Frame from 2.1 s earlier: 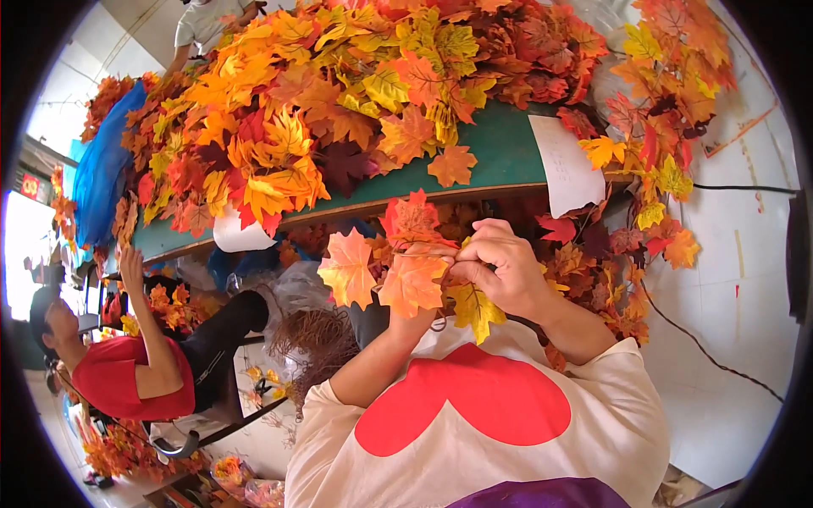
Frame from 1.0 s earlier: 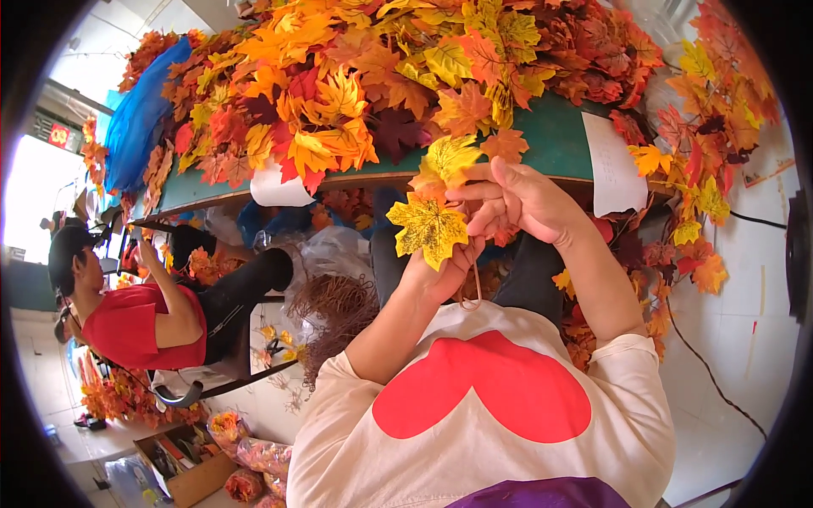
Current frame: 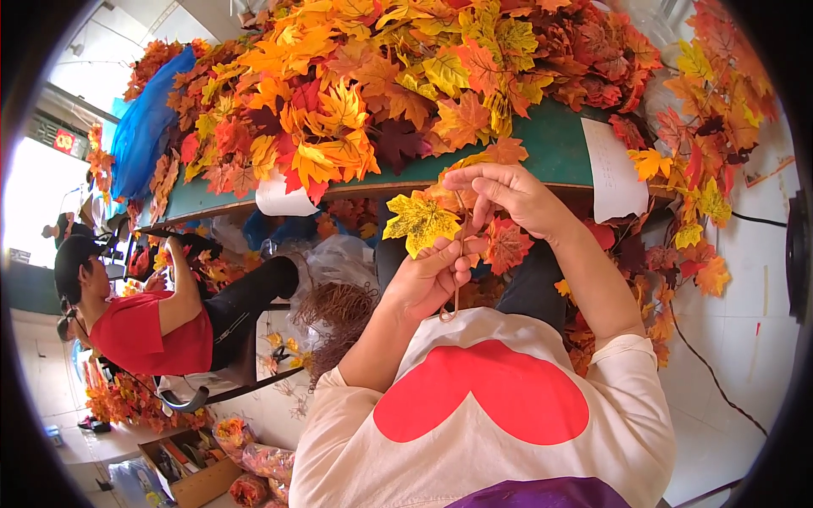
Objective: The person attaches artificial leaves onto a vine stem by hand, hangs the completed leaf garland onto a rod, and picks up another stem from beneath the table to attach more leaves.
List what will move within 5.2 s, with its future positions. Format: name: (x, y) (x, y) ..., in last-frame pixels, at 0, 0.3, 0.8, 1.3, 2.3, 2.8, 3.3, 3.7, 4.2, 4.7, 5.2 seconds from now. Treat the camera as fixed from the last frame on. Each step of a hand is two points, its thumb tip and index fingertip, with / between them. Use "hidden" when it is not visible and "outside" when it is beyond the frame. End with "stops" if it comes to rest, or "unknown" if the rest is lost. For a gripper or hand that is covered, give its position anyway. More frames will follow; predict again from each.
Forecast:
vine stem with autumn leaves: (462, 229) (455, 223) (408, 229) (419, 222) (412, 221) (407, 225) (412, 228) (426, 213) (450, 212) (461, 216) (463, 217)
golden yellow maple leaf sprig: hidden hidden hidden hidden (354, 154) (354, 154) (336, 122) outside (515, 238) (517, 249) (516, 253)
left hand: (454, 241)/(470, 224) (446, 235)/(465, 222) (393, 239)/(411, 218) (396, 234)/(416, 218) (408, 230)/(429, 221) (408, 241)/(431, 229) (411, 240)/(431, 228) (425, 226)/(447, 214) (467, 203)/(478, 197) (473, 204)/(490, 201) (474, 206)/(485, 200)

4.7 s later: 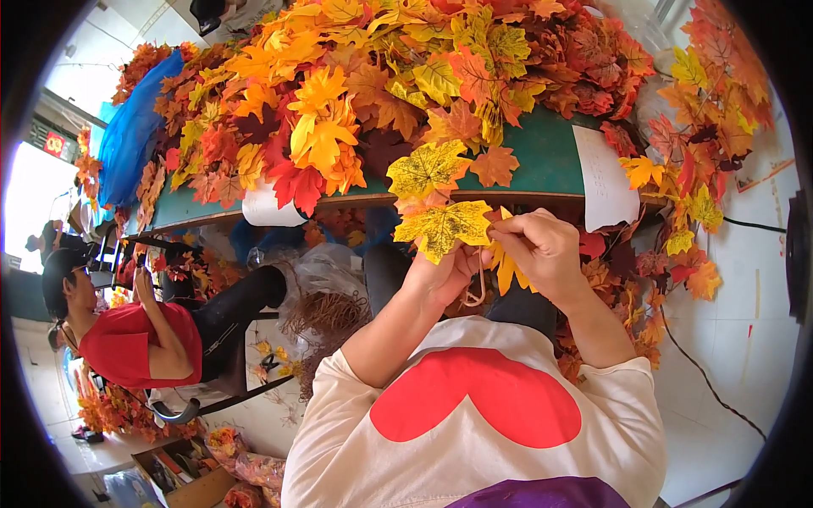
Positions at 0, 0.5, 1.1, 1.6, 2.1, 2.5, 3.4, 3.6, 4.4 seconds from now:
vine stem with autumn leaves: (451, 229) (454, 230) (452, 234) (463, 241) (458, 240) (461, 232) (449, 230) (445, 236) (454, 224)
golden yellow maple leaf sprig: (508, 260) (507, 265) (494, 276) (494, 287) (493, 287) (504, 279) (449, 214) (414, 198) (419, 191)
red-orange maple leaf sprig: hidden hidden hidden hidden hidden hidden (626, 137) (626, 137) (638, 117)
left hand: (463, 216)/(480, 212) (464, 218)/(475, 211) (442, 224)/(455, 209) (461, 233)/(469, 226) (453, 234)/(466, 226) (471, 231)/(480, 217) (438, 255)/(446, 241) (419, 243)/(432, 229) (415, 228)/(429, 218)
right hand: (502, 232)/(507, 229) (501, 235)/(509, 231) (500, 241)/(503, 233) (502, 253)/(506, 239) (501, 245)/(502, 240) (504, 236)/(516, 239) (475, 206)/(458, 206) (525, 142)/(519, 135) (653, 117)/(653, 113)

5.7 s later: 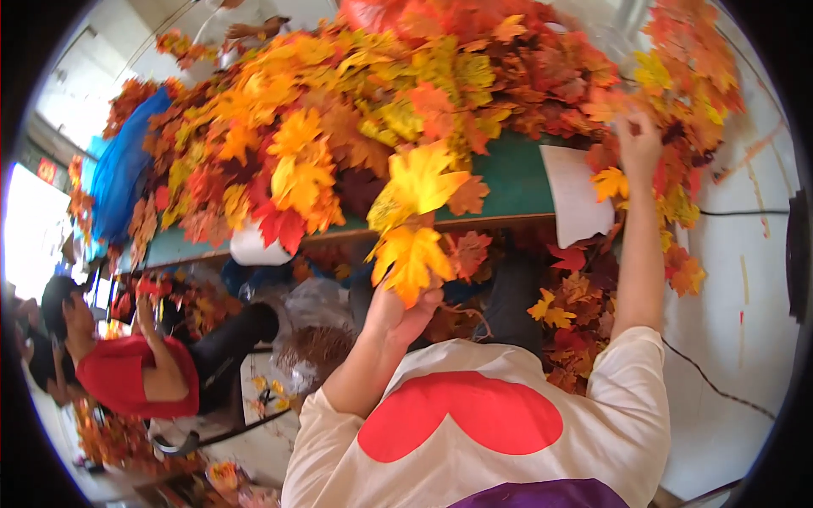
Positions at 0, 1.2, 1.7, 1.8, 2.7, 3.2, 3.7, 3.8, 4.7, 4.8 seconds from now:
vine stem with autumn leaves: (426, 260) (458, 267) (451, 253) (453, 254) (456, 256) (455, 257) (462, 265) (464, 264) (460, 268) (459, 269)
golden yellow maple leaf sprig: (417, 218) (474, 256) (439, 218) (441, 219) (440, 222) (440, 224) (453, 232) (456, 230) (489, 249) (489, 250)
red-orange maple leaf sprig: (610, 107) (491, 307) (460, 288) (462, 289) (464, 295) (464, 295) (460, 301) (460, 302) (467, 309) (466, 310)
left hand: (408, 255)/(421, 245) (452, 262)/(456, 263) (438, 247)/(453, 234) (442, 250)/(455, 235) (444, 257)/(452, 237) (449, 260)/(455, 250) (458, 271)/(466, 265) (459, 272)/(467, 266) (450, 279)/(451, 277) (450, 281)/(452, 278)
right hand: (619, 114)/(624, 119) (450, 236)/(434, 231) (465, 266)/(462, 211) (463, 271)/(466, 212) (465, 275)/(467, 222) (464, 277)/(465, 224) (467, 280)/(464, 233) (467, 280)/(464, 233) (456, 287)/(450, 264) (456, 289)/(450, 268)

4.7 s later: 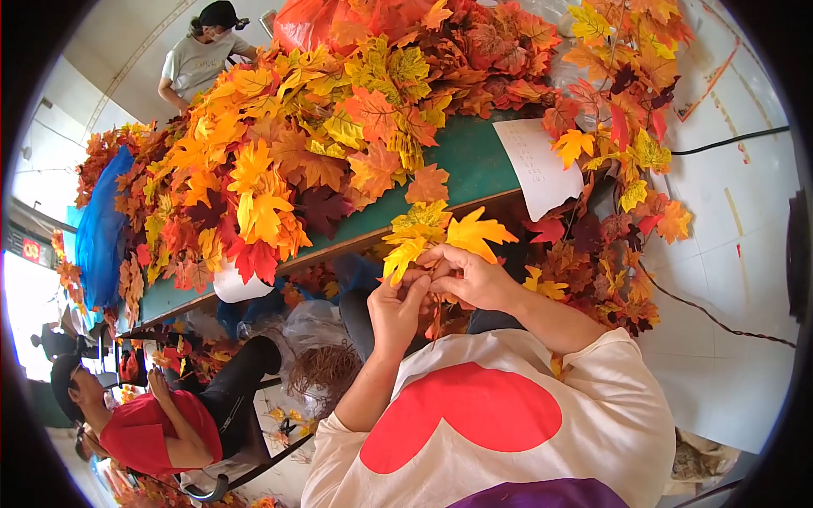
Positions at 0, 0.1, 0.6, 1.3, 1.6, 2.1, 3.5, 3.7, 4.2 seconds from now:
vine stem with autumn leaves: (432, 264) (432, 265) (436, 260) (436, 252) (434, 255) (421, 271) (387, 264) (381, 263) (335, 245)
golden yellow maple leaf sprig: (457, 239) (457, 240) (436, 218) (432, 210) (429, 214) (408, 253) hidden hidden (364, 234)
red-orange maple leaf sprig: (441, 305) (440, 306) (456, 292) (462, 269) (461, 266) hidden (378, 233) (374, 227) (321, 223)
left hand: (424, 278)/(425, 275) (425, 280)/(427, 276) (432, 281)/(431, 267) (413, 271)/(427, 259) (417, 275)/(432, 264) (422, 295)/(432, 283) (376, 273)/(379, 257) (374, 274)/(376, 259) (296, 219)/(297, 205)
right hand: (431, 284)/(420, 263) (432, 286)/(422, 267) (440, 261)/(430, 252) (447, 242)/(442, 234) (448, 240)/(442, 232) (432, 271)/(427, 266) (301, 193)/(302, 188) (305, 185)/(309, 181) (314, 181)/(320, 176)

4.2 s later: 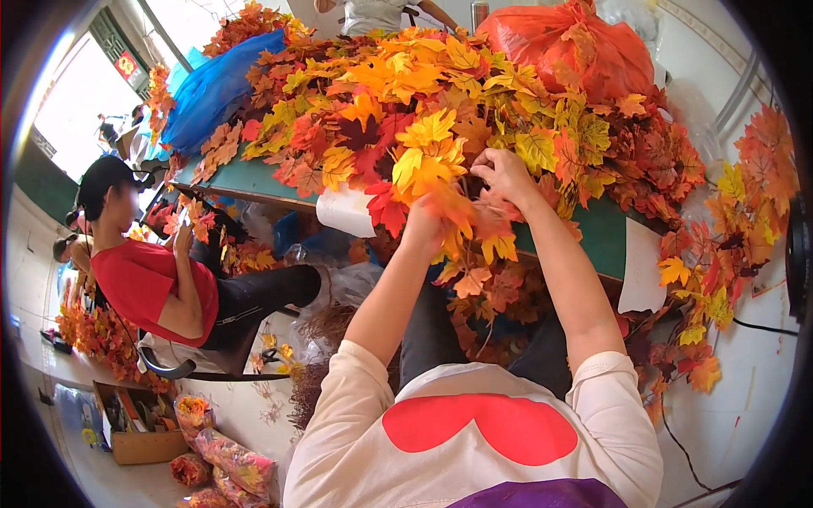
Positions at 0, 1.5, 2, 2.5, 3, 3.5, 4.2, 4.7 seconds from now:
vine stem with autumn leaves: (464, 235) (545, 286) (543, 291) (545, 294) stops
golden yellow maple leaf sprig: (493, 241) hidden hidden (546, 261) (556, 266) stops
red-orange maple leaf sprig: (464, 210) (571, 258) (570, 257) (575, 256) (578, 256) (578, 258) (575, 255) (571, 254)
burgundy and red leaf sprig: hidden (554, 330) (550, 341) (549, 342) (544, 347) (545, 353) (548, 356) (551, 346)
left hand: (444, 192)/(452, 182) (533, 285)/(537, 280) (534, 292)/(539, 285) (538, 301)/(542, 299) (534, 300)/(537, 303) (536, 307)/(537, 310) (538, 306)/(543, 310) (540, 302)/(549, 299)
right hand: (475, 171)/(481, 170) (559, 300)/(565, 288) (553, 309)/(561, 296) (553, 312)/(561, 300) (546, 317)/(555, 312) (549, 318)/(559, 315) (552, 322)/(563, 316) (551, 311)/(560, 304)

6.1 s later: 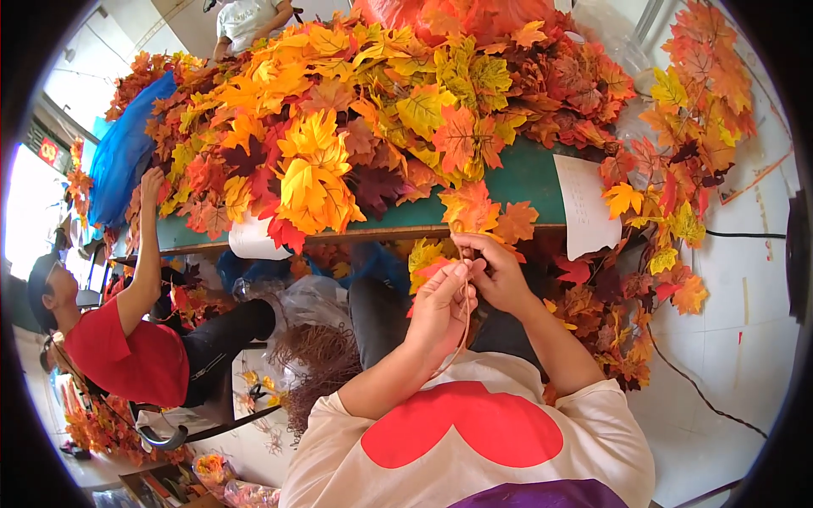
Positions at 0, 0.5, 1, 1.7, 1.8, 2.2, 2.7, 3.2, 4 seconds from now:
vine stem with autumn leaves: (462, 257) (469, 244) (459, 259) (466, 254) (465, 253) (464, 251) (469, 254) (474, 262) (485, 267)
golden yellow maple leaf sprig: hidden (489, 225) (481, 230) (485, 223) (485, 222) (481, 222) (465, 209) (464, 208) (484, 222)
red-orange maple leaf sprig: (489, 216) (494, 203) (488, 210) (495, 207) (494, 206) (487, 205) (470, 191) (476, 198) (485, 201)
burgundy and red leaf sprig: hidden (502, 252) (495, 261) (509, 244) (506, 242) (504, 240) (509, 233) (519, 239) (538, 280)
orange maple leaf sprig: hidden hidden hidden (545, 79) (536, 83) (565, 81) (504, 301) (501, 304) (490, 314)
salmon maple leaf sprig: (469, 138) (469, 138) (471, 143) (525, 174) stops
left hand: (458, 266)/(466, 263) (466, 259)/(471, 255) (450, 280)/(456, 275) (456, 273)/(462, 268) (456, 274)/(462, 268) (455, 267)/(463, 262) (466, 269)/(474, 262) (470, 276)/(477, 267) (481, 286)/(489, 275)
right hand: (467, 268)/(462, 241) (537, 228)/(535, 215) (494, 145)/(495, 134) (539, 79)/(546, 76) (529, 84)/(533, 81) (582, 62)/(578, 61) (492, 285)/(485, 265) (491, 287)/(495, 261) (491, 287)/(493, 267)

